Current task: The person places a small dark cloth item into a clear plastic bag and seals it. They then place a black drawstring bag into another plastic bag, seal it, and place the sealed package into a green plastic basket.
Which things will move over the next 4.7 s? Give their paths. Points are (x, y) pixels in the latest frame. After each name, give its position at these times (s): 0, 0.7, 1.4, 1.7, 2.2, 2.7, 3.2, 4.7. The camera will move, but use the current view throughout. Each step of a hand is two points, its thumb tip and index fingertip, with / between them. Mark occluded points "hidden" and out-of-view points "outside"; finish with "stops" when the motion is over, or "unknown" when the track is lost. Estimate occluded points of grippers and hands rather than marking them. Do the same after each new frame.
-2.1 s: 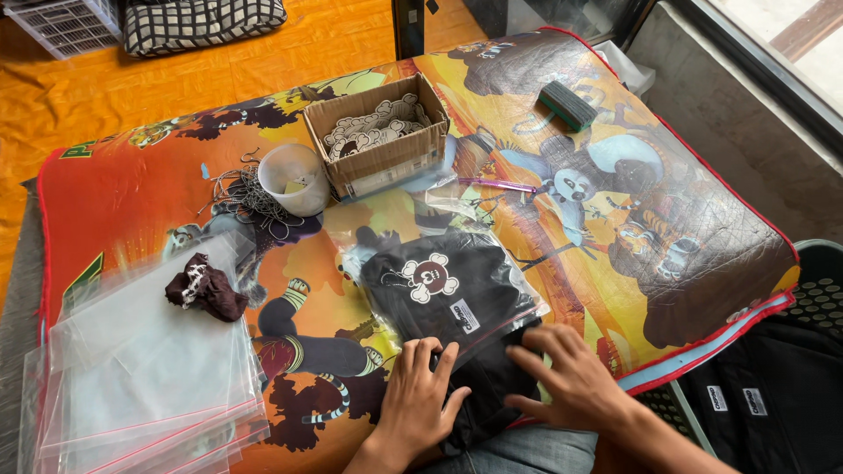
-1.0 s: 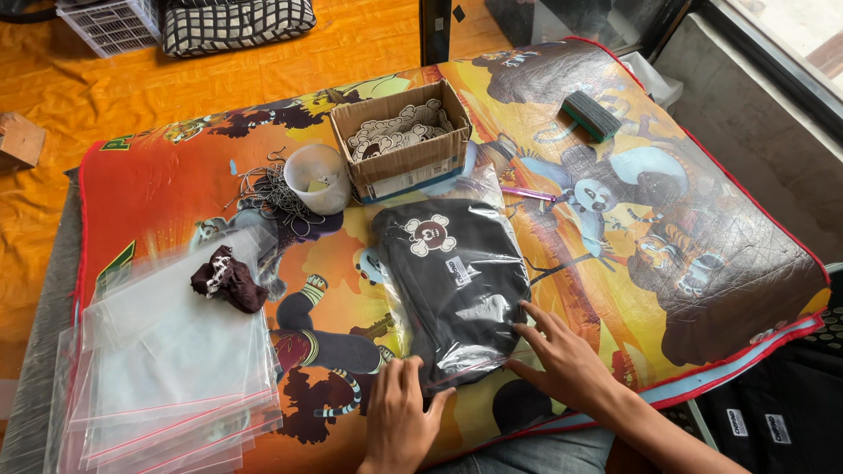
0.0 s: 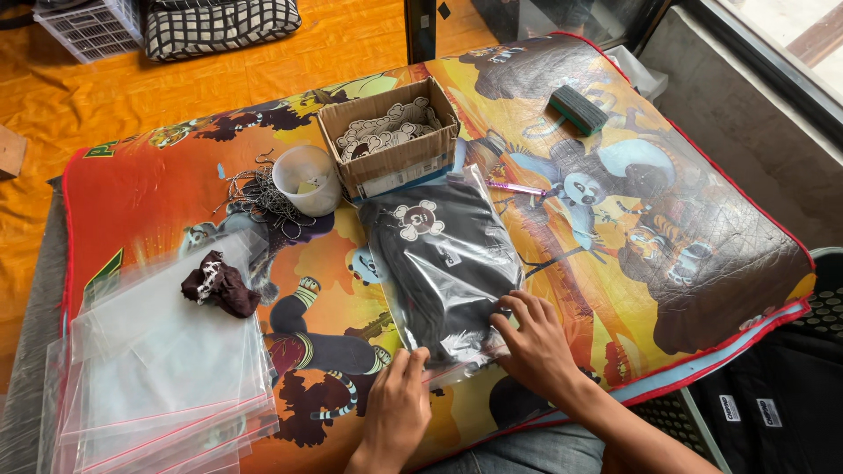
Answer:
black cloth bag with bear tag: (441, 273) (435, 272) (433, 269) (434, 273) (410, 282) (410, 282) (410, 282) (441, 255)
clear zip plastic bag: (441, 276) (435, 277) (435, 278) (438, 283) (419, 287) (419, 287) (419, 287) (448, 264)
left hand: (421, 379)/(428, 356) (412, 383)/(411, 370) (464, 363)/(448, 311) (400, 339)/(404, 309) (303, 317)/(306, 298) (331, 269)/(338, 254) (337, 282)/(346, 266) (463, 344)/(461, 346)
right hand: (493, 349)/(496, 320) (497, 349)/(496, 333) (466, 350)/(461, 292) (457, 324)/(463, 290) (323, 194)/(339, 206) (312, 181)/(318, 179) (317, 158)/(313, 168) (475, 340)/(467, 332)

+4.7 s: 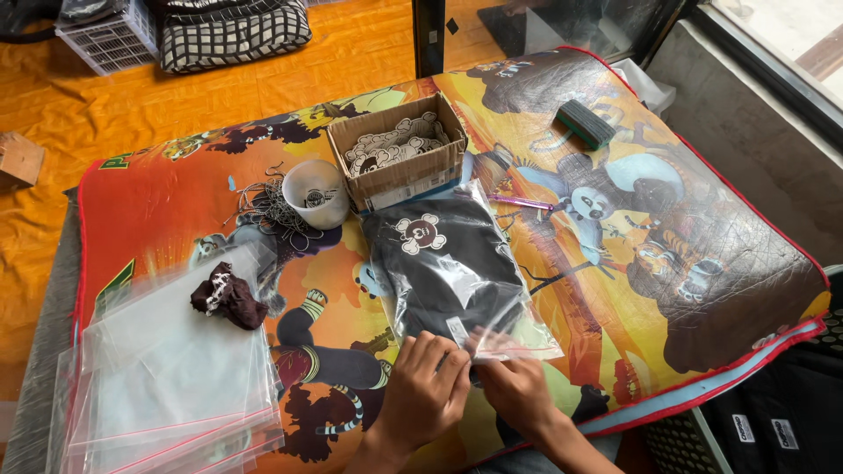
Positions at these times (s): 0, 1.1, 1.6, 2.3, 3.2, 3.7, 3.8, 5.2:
small black and white logo sticker: (457, 330) (440, 290) stops
left hand: (464, 362)/(462, 364) (449, 386)/(446, 350) (447, 389)/(444, 357) stops
right hand: (477, 356)/(469, 349) (554, 359)/(560, 354) (561, 351)/(566, 350) (562, 349)/(565, 349) (551, 350)/(556, 351) (549, 353)/(548, 356) (548, 352)/(547, 355) (524, 361)/(528, 365)

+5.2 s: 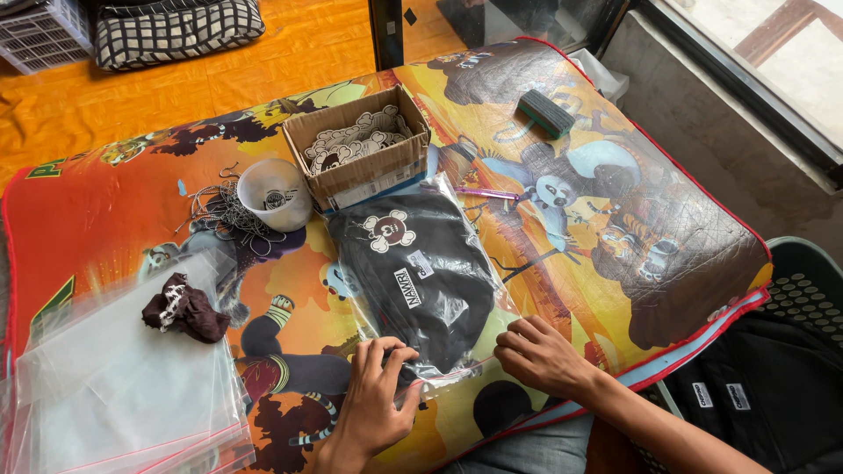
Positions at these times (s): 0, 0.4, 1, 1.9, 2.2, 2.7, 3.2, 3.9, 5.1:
right hand: (497, 352)/(501, 355) (495, 354)/(499, 357) (492, 351)/(495, 354) (478, 361)/(483, 361) (473, 362)/(477, 361) (463, 365)/(469, 366) (457, 366)/(462, 367) (451, 372)/(454, 373) (434, 377)/(439, 379)

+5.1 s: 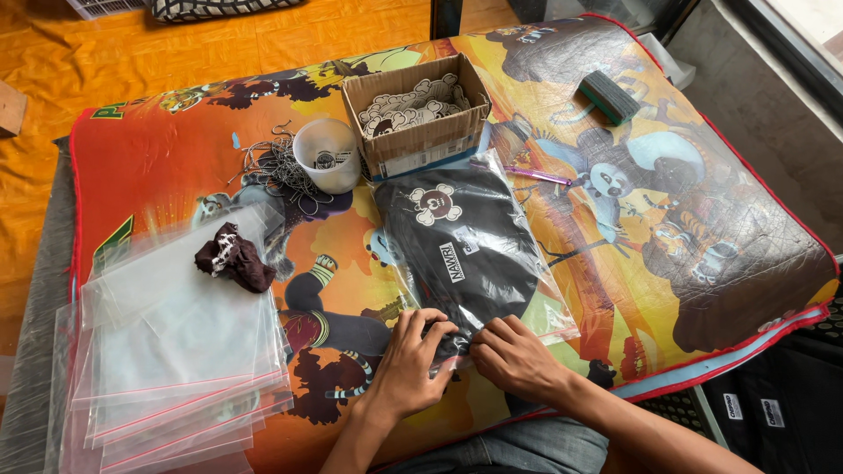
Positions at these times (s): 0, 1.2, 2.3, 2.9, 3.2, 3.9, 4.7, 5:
black cloth bag with bear tag: (460, 252) (459, 252) (458, 252) (458, 250) (459, 249) (454, 258) (446, 280) (484, 277)
clear zip plastic bag: (468, 261) (469, 263) (467, 262) (467, 261) (468, 260) (456, 267) (439, 287) (475, 283)
small black and white logo sticker: (452, 262) (452, 261) (451, 263) hidden hidden (451, 263) (428, 284) (450, 278)
left hand: (454, 360)/(453, 333) (442, 366)/(444, 328) (444, 374)/(444, 329) (446, 378)/(445, 329) (445, 379)/(445, 329) (432, 376)/(435, 338) (463, 370)/(471, 337) (473, 327)/(482, 277)
right hand: (473, 349)/(477, 352) (467, 353)/(470, 353) (446, 361)/(457, 360) (443, 366)/(452, 363) (440, 365)/(448, 360) (494, 286)/(512, 247) (483, 227)/(502, 223) (532, 230)/(536, 203)

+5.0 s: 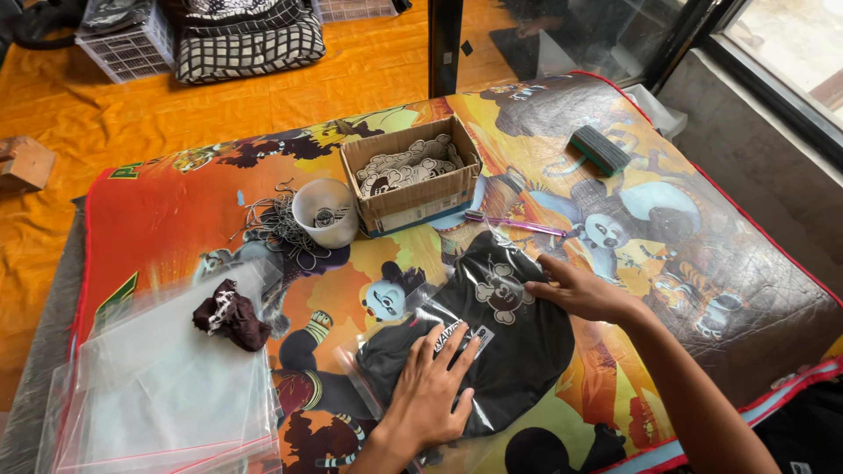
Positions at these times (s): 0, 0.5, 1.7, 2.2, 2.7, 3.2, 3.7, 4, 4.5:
black cloth bag with bear tag: (481, 336) (478, 346) (444, 360) (446, 362) (444, 361) (450, 361) (447, 369) (440, 383) (451, 386)
clear zip plastic bag: (472, 342) (474, 353) (441, 367) (443, 369) (442, 366) (448, 366) (445, 375) (439, 389) (450, 392)
left hand: (470, 390)/(478, 337) (495, 379)/(496, 349) (422, 369)/(422, 340) (434, 370)/(436, 320) (454, 352)/(460, 310) (450, 350)/(461, 311) (434, 366)/(442, 340) (421, 413)/(430, 390) (419, 408)/(427, 389)
right hand: (528, 287)/(533, 258) (509, 320)/(487, 309) (423, 417)/(435, 336) (420, 432)/(433, 347) (411, 429)/(429, 347) (432, 413)/(461, 345) (436, 413)/(458, 340) (410, 361)/(416, 332) (363, 337)/(370, 341)

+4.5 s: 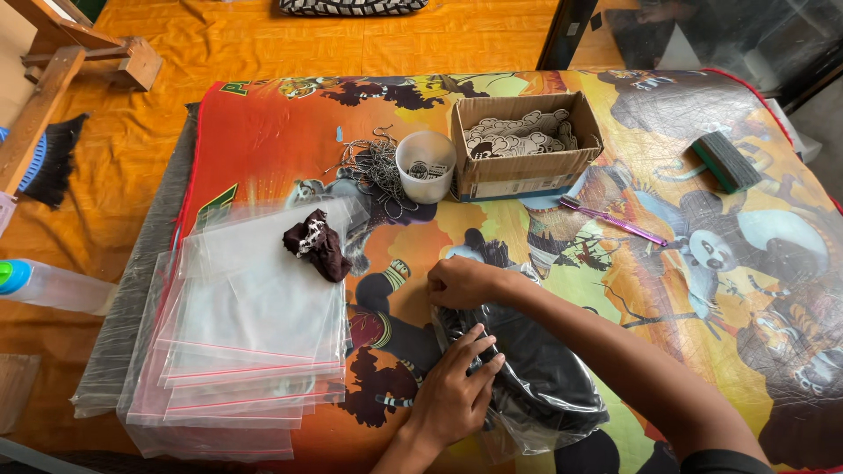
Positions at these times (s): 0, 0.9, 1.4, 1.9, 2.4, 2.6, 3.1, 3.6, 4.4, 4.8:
right hand: (437, 294)/(441, 299) (436, 296)/(453, 295) (443, 294)/(457, 294) (446, 305)/(460, 303) (443, 319)/(466, 307) (438, 321)/(464, 313) (440, 323)/(460, 313) (449, 297)/(465, 295) (450, 293)/(452, 297) (451, 294)/(452, 293)

